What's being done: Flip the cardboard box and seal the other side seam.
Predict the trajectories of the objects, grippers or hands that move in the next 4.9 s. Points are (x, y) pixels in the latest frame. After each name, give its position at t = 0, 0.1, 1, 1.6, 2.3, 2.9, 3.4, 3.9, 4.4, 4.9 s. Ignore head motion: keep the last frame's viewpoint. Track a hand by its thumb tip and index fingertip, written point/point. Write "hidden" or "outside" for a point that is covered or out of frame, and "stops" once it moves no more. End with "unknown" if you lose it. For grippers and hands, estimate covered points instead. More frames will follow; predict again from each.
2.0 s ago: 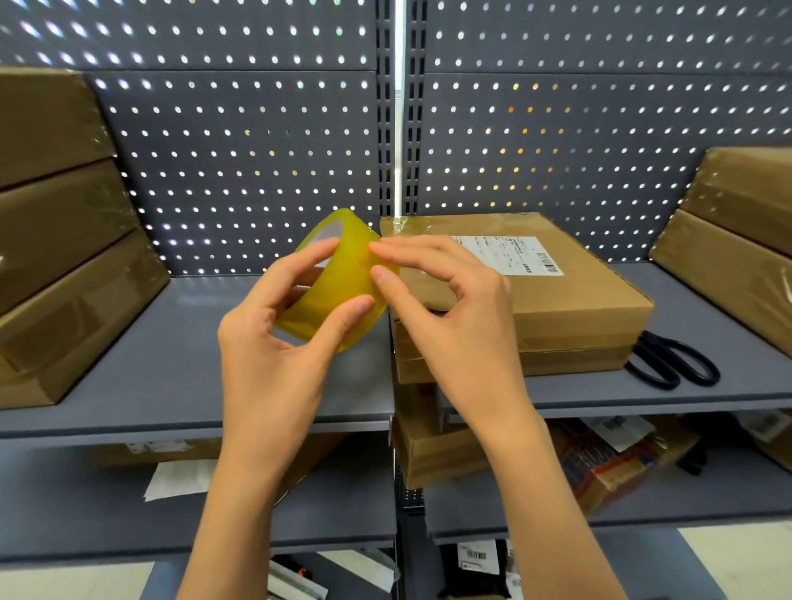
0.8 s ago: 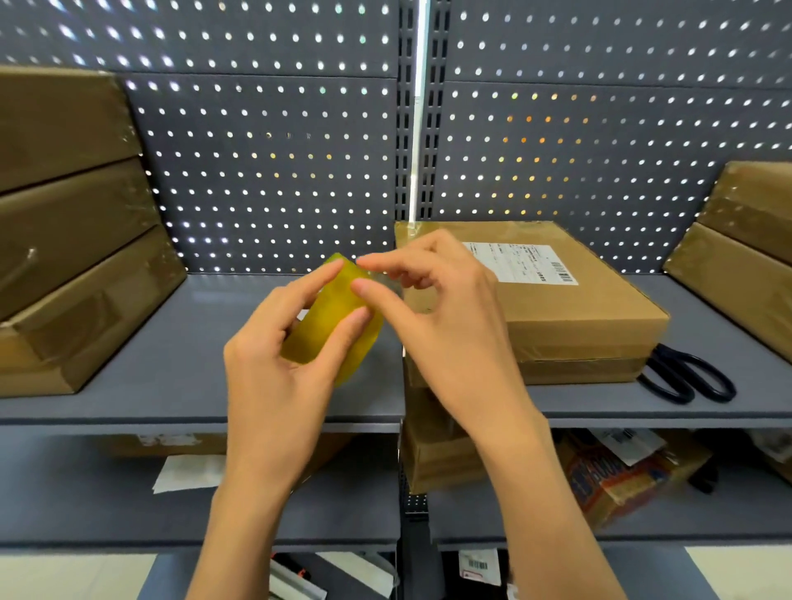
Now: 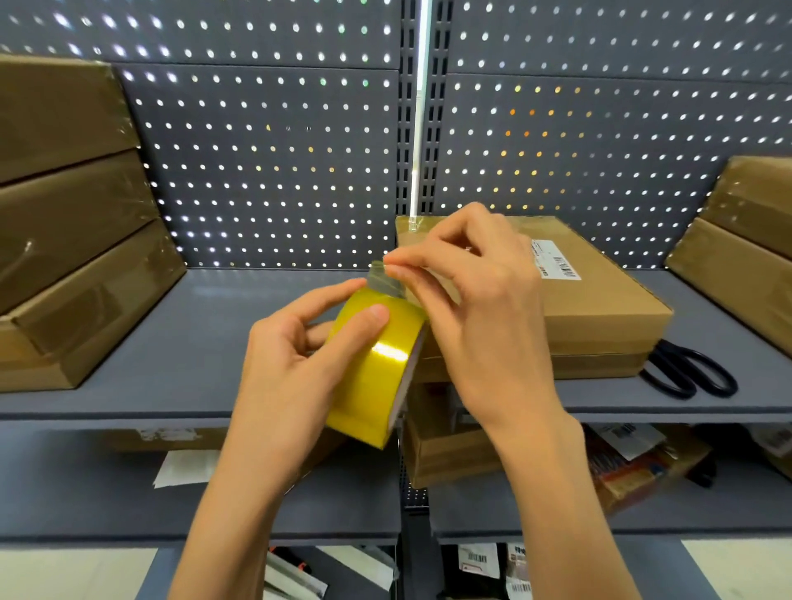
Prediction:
yellow packing tape roll: (371, 365) (385, 375) (441, 423) (463, 419) (445, 420) (448, 420) (441, 422) stops
left hand: (385, 319)/(385, 279) (406, 320)/(396, 286) (459, 321)/(457, 326) (476, 362)/(417, 314) (455, 365)/(414, 306) (459, 369)/(421, 310) (465, 374)/(436, 324) (465, 372)/(430, 326) (460, 367)/(458, 362) (465, 359)/(457, 357)
right hand: (400, 257)/(397, 254) (406, 259)/(403, 256) (430, 232)/(426, 226) (424, 262)/(416, 262) (412, 282)/(407, 277) (413, 290)/(396, 277) (405, 303)/(391, 276) (413, 297)/(403, 291) (419, 293)/(403, 273) (489, 277)/(470, 259)

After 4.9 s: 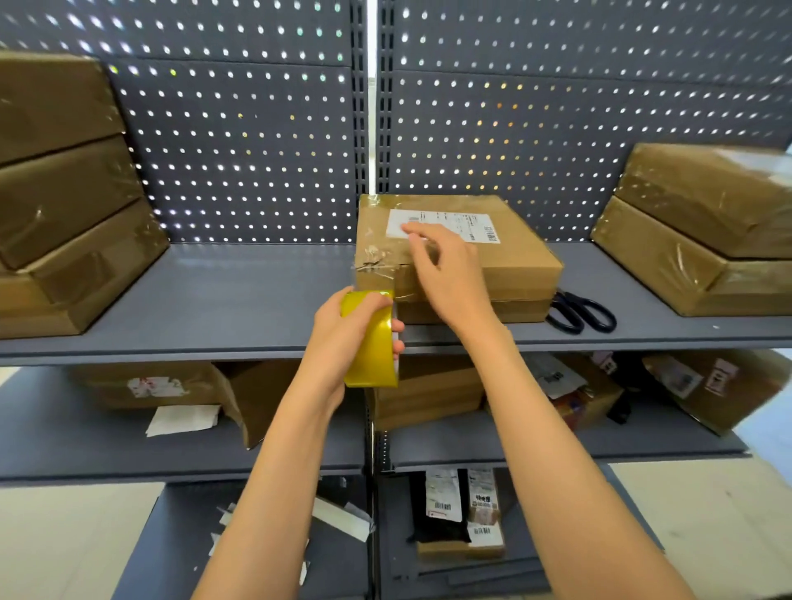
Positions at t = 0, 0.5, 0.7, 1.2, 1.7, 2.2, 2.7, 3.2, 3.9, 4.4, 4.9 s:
yellow packing tape roll: (370, 339) (372, 338) (374, 339) (374, 342) (375, 344) (374, 345) (372, 346) (371, 347) (372, 346) (371, 346) (368, 356)
black-handled scissors: (575, 309) (566, 303) (563, 301) (570, 294) (487, 291) (485, 332) (486, 327) (455, 310) (447, 302) (441, 303) (396, 305)
left hand: (391, 294)/(387, 295) (391, 293)/(391, 298) (393, 293)/(393, 299) (390, 297)/(391, 301) (391, 300)/(392, 302) (389, 303)/(390, 300) (386, 305)/(385, 298) (385, 307)/(386, 298) (387, 306)/(376, 288) (387, 310)/(383, 299) (382, 316)/(377, 306)
right hand: (413, 235)/(401, 223) (577, 265)/(572, 250) (560, 305)/(581, 303) (577, 298)/(598, 303) (484, 331)/(506, 285) (484, 357)/(496, 329) (489, 345)/(493, 325) (460, 317)/(469, 310) (459, 307)/(459, 304) (453, 308)/(450, 307) (413, 314)/(411, 307)

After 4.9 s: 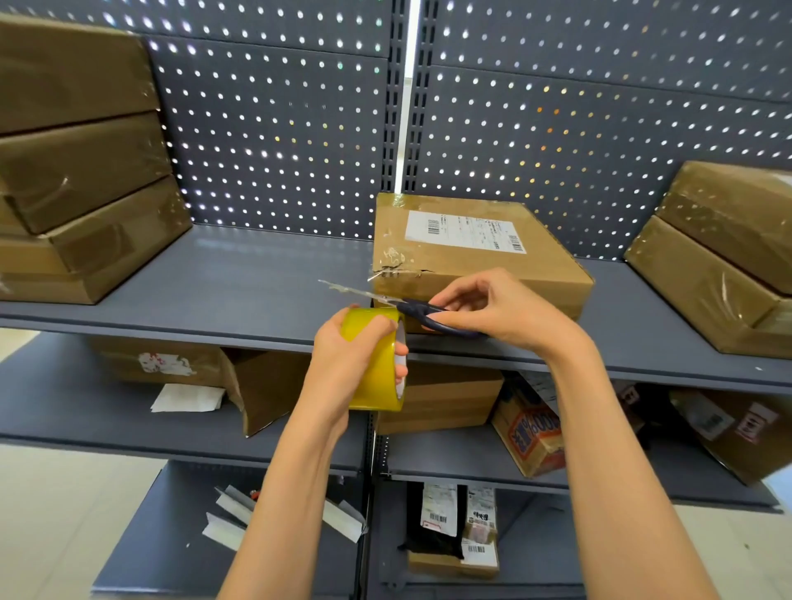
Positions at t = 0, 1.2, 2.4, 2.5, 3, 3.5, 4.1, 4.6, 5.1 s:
yellow packing tape roll: (374, 359) (484, 381) (450, 388) (443, 388) (422, 371) (444, 362) (411, 342) (409, 337) (419, 359)
black-handled scissors: (408, 308) (597, 326) (604, 337) stops
left hand: (392, 318)/(388, 307) (518, 342)/(475, 303) (486, 373)/(444, 310) (488, 374)/(433, 303) (451, 367)/(445, 360) (471, 344)/(465, 344) (434, 319)/(433, 312) (431, 318)/(429, 311) (437, 322)/(438, 326)
right hand: (425, 320)/(424, 312) (608, 343)/(615, 342) (454, 328)/(452, 325) (444, 322)/(441, 322) (441, 295)/(434, 299) (442, 207)/(438, 208) (410, 236)/(407, 240) (425, 217)/(407, 226) (410, 238)/(397, 262)

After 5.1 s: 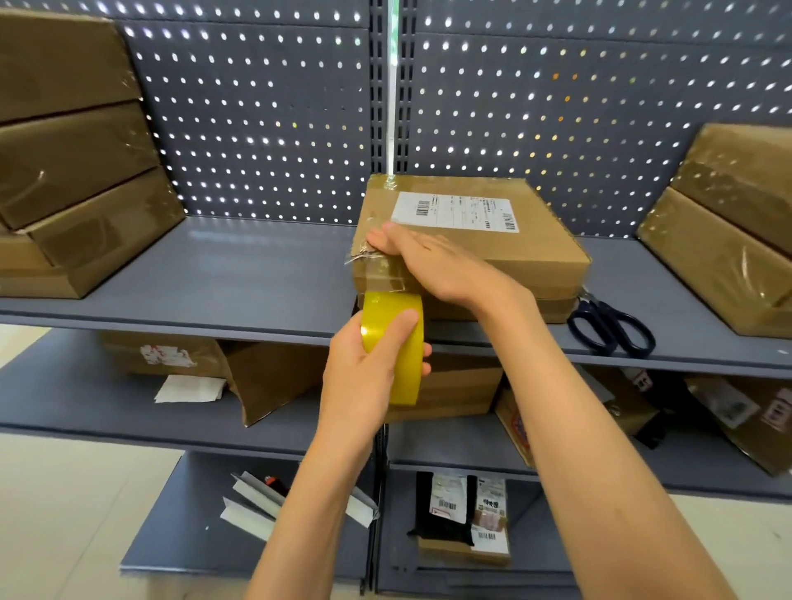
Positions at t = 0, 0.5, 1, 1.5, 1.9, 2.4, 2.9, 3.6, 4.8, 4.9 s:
yellow packing tape roll: (394, 348) (388, 348) (389, 350) (388, 350) (388, 350) (387, 352) (387, 353) (387, 352) (382, 377) (381, 372)
black-handled scissors: (604, 319) (604, 319) (600, 315) (601, 309) (581, 224) (507, 330) (480, 314) (463, 306) (457, 335) (460, 331)
left hand: (412, 307)/(415, 313) (406, 307)/(412, 313) (406, 305)/(412, 314) (405, 308)/(410, 315) (405, 306)/(411, 314) (404, 307)/(411, 314) (407, 312)/(411, 313) (407, 311)/(413, 314) (403, 337)/(406, 340) (402, 334)/(405, 339)
right hand: (387, 220)/(379, 246) (448, 202)/(431, 195) (621, 317)/(647, 317) (610, 318)/(626, 334) (550, 270)/(588, 244) (504, 357)/(518, 335) (474, 324)/(488, 327) (464, 323)/(475, 323) (458, 343)/(473, 334) (461, 344)/(474, 333)

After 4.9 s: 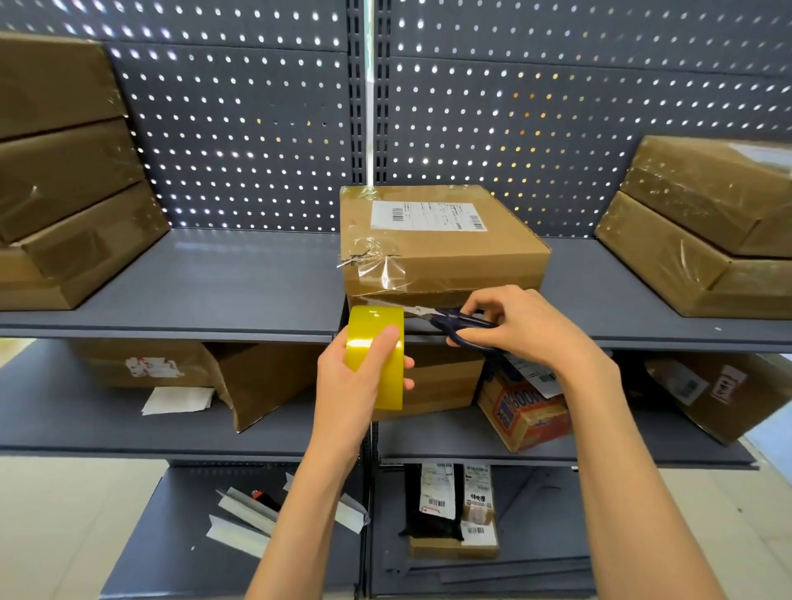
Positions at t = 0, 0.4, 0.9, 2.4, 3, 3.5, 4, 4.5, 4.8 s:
yellow packing tape roll: (376, 356) (418, 344) (451, 339) (275, 280) (265, 280) stops
black-handled scissors: (443, 320) (553, 246) (575, 290) (579, 305) stops
left hand: (392, 323)/(395, 328) (441, 321)/(436, 322) (474, 318)/(467, 320) (300, 286)/(282, 259) (345, 243)/(360, 231) (373, 276)/(370, 241) (378, 309)/(356, 246) (346, 223)/(346, 231) (351, 238)/(348, 240)
right hand: (444, 332)/(455, 323) (545, 273)/(543, 267) (575, 298)/(594, 296) (402, 231)/(396, 232) (412, 247)/(406, 231) (378, 272)/(390, 248) (378, 279)/(389, 219) (514, 237)/(540, 214) (529, 246)/(537, 249)

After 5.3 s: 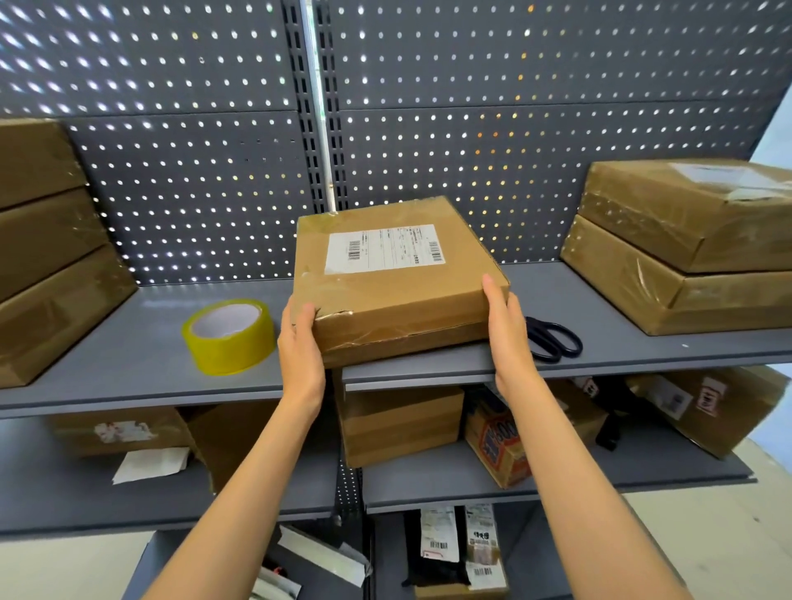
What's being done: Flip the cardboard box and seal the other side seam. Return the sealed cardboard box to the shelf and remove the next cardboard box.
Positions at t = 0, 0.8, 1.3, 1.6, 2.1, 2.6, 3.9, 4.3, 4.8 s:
flat cardboard box with white shipping label: (398, 280) (394, 193) (409, 181) (434, 177) (460, 184) (440, 178) (709, 2) outside outside
left hand: (306, 305)/(312, 299) (285, 243)/(298, 237) (292, 237)/(302, 230) (318, 239)/(322, 230) (309, 263)/(342, 266) (276, 260)/(314, 239) (578, 34)/(589, 53) (735, 33)/(753, 31) outside/(776, 72)
right hand: (488, 276)/(495, 279) (511, 259)/(514, 237) (522, 269)/(523, 239) (546, 264)/(532, 232) (569, 233)/(544, 209) (550, 233)/(539, 203) outside outside outside

